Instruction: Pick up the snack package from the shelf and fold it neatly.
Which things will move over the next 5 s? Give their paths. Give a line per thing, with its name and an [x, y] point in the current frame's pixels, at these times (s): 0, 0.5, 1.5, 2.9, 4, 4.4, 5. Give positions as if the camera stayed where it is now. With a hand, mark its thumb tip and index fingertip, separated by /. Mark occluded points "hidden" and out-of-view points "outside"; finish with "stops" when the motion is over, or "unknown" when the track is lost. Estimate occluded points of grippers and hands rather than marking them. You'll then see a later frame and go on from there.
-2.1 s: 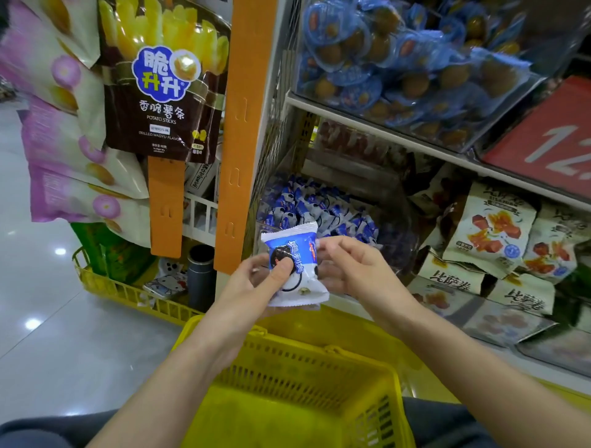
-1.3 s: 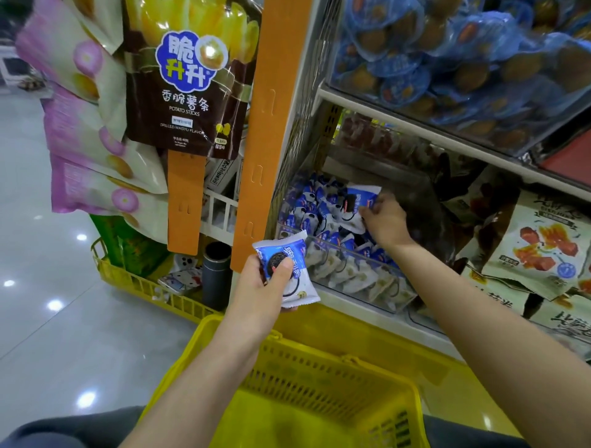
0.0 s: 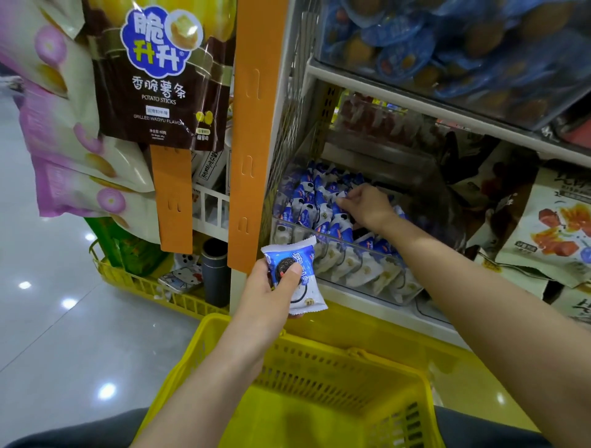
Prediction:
blue and white cookie packet: [295, 276] [324, 320] [330, 312] [323, 343] [328, 307] [334, 310] [330, 325]
left hand: [295, 259]/[297, 254] [330, 305]/[334, 289] [333, 315]/[323, 302] [315, 301]/[318, 320] [323, 303]/[328, 287] [327, 315]/[330, 292] [324, 308]/[319, 292]
right hand: [337, 199]/[348, 205] [333, 285]/[325, 290] [355, 293]/[351, 301] [324, 316]/[326, 313] [335, 304]/[324, 300] [338, 301]/[331, 299] [319, 327]/[340, 325]

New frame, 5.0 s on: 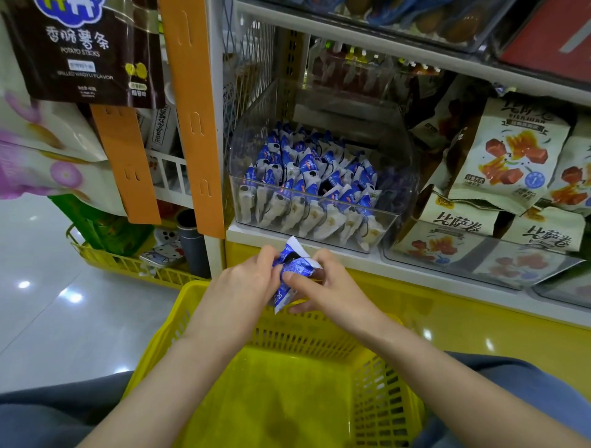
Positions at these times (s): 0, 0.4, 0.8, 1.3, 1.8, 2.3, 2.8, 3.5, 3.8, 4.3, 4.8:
blue and white cookie packet: [292, 272] [289, 278] [294, 280] [287, 258] [263, 227] [256, 207] [262, 211] [281, 227] [278, 226] [343, 139] [328, 169]
blue and white cookie packet: hidden hidden hidden hidden hidden [329, 178] [329, 165] [313, 215] [237, 229] [243, 224] [247, 220]
left hand: [283, 257]/[280, 243] [281, 258]/[275, 250] [291, 248]/[305, 256] [261, 239]/[284, 246] [274, 228]/[280, 221] [257, 206]/[255, 197] [262, 208]/[260, 200] [271, 225]/[266, 212] [268, 226]/[279, 218] [231, 209]/[243, 205] [237, 205]/[245, 200]
right hand: [281, 275]/[301, 272] [276, 284]/[296, 274] [274, 281]/[304, 263] [288, 260]/[284, 246] [291, 232]/[282, 217] [330, 173]/[339, 177] [336, 156]/[336, 155] [306, 207]/[308, 209] [299, 199]/[274, 213] [340, 138]/[345, 138] [322, 175]/[339, 168]

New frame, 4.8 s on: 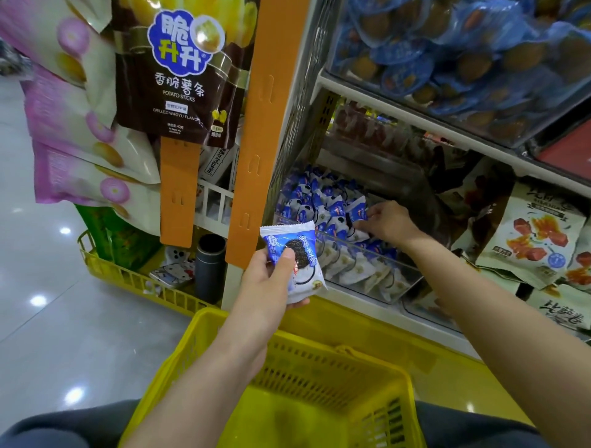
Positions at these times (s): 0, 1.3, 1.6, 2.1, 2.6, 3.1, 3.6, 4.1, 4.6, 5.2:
blue and white cookie packet: [294, 261] [318, 332] [323, 341] [317, 303] [325, 338] [336, 298] [311, 292] [329, 307] [326, 313] [319, 327]
left hand: [290, 248]/[292, 242] [317, 290]/[318, 305] [323, 298]/[325, 312] [303, 285]/[307, 290] [325, 304]/[330, 317] [309, 301]/[316, 310] [307, 289]/[322, 288] [339, 319]/[330, 285] [315, 304]/[320, 293] [314, 299]/[305, 308]
right hand: [350, 222]/[365, 217] [323, 300]/[319, 305] [327, 309]/[329, 311] [328, 331]/[324, 316] [326, 308]/[330, 313] [356, 286]/[356, 292] [328, 309]/[325, 294] [334, 296]/[331, 302] [321, 311]/[315, 293] [311, 326]/[311, 298]

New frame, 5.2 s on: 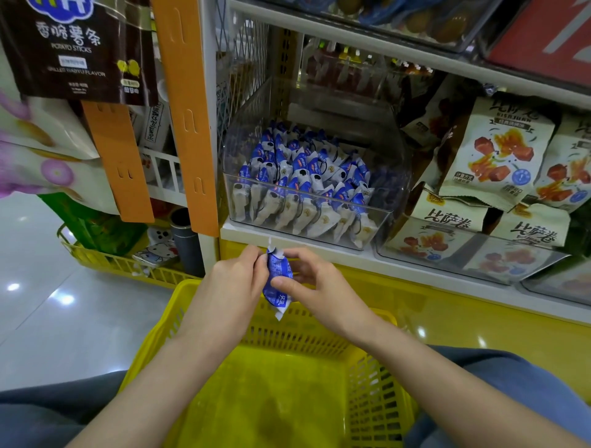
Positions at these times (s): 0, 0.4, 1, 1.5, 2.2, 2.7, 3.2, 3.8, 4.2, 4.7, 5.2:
blue and white cookie packet: [278, 280] [289, 261] [291, 281] [290, 241] [254, 182] [261, 192] [263, 218] [290, 199] [344, 140] [336, 173] [328, 180]
blue and white cookie packet: hidden hidden hidden hidden [347, 186] [337, 176] [302, 197] [266, 225] [255, 225] [254, 220] [257, 220]
left hand: [267, 252]/[263, 263] [279, 271]/[290, 248] [275, 251]/[280, 272] [292, 239]/[293, 226] [252, 176]/[251, 171] [262, 185]/[258, 182] [249, 200]/[267, 208] [286, 212]/[269, 195] [264, 210]/[266, 196] [260, 203]/[261, 190] [259, 204]/[260, 192]
right hand: [269, 279]/[268, 252] [283, 257]/[287, 243] [285, 253]/[285, 260] [304, 210]/[295, 213] [344, 184]/[343, 179] [343, 168]/[341, 163] [313, 174]/[311, 172] [286, 217]/[280, 217] [345, 140]/[357, 133] [337, 178]/[347, 179] [318, 182]/[335, 186]

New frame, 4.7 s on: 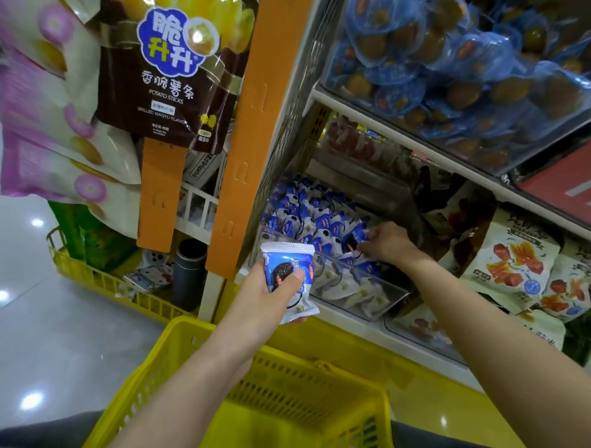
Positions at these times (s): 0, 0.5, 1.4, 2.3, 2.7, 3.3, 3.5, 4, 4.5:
blue and white cookie packet: [289, 281] [290, 280] [304, 340] [302, 317] [305, 351] [309, 337] [304, 324] [295, 333] [283, 327]
left hand: [301, 266]/[299, 251] [298, 266]/[296, 252] [312, 303]/[313, 311] [279, 292]/[290, 299] [307, 315]/[314, 326] [313, 325]/[309, 315] [307, 312]/[304, 307] [303, 315]/[306, 315] [287, 308]/[288, 307]
right hand: [356, 244]/[364, 247] [336, 243]/[350, 249] [314, 304]/[315, 313] [306, 342]/[310, 320] [311, 319]/[312, 323] [326, 306]/[328, 312] [319, 312]/[316, 302] [308, 326]/[301, 303] [299, 332]/[294, 310]

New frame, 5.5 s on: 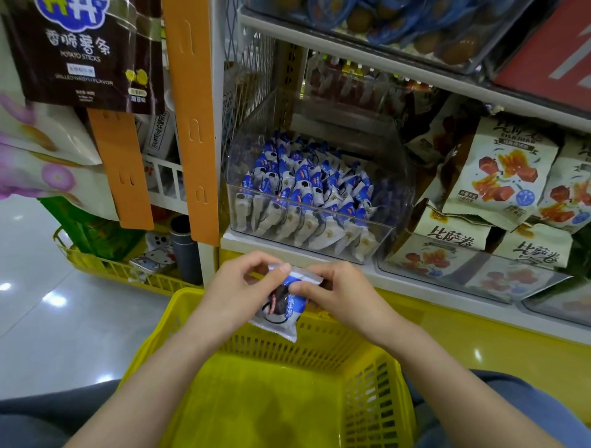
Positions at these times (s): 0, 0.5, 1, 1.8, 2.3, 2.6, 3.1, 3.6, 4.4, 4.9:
blue and white cookie packet: [285, 302] [290, 282] [277, 236] [259, 199] [261, 204] [272, 206] [284, 220] [290, 211] [353, 184] [343, 183]
blue and white cookie packet: hidden hidden hidden [360, 192] [357, 184] [342, 155] [307, 227] [269, 242] [271, 224] [270, 224]
left hand: [287, 264]/[290, 265] [293, 262]/[297, 263] [280, 238]/[278, 226] [264, 194]/[260, 188] [266, 198]/[262, 192] [268, 206]/[274, 198] [269, 222]/[273, 212] [265, 209]/[282, 213] [257, 207]/[270, 217] [258, 205]/[267, 214]
right hand: [285, 283]/[290, 302] [303, 255]/[292, 261] [286, 267]/[284, 235] [363, 184]/[355, 181] [366, 165]/[364, 174] [365, 123]/[358, 127] [303, 205]/[299, 210] [289, 196]/[282, 207] [354, 189]/[360, 182] [341, 189]/[350, 189]

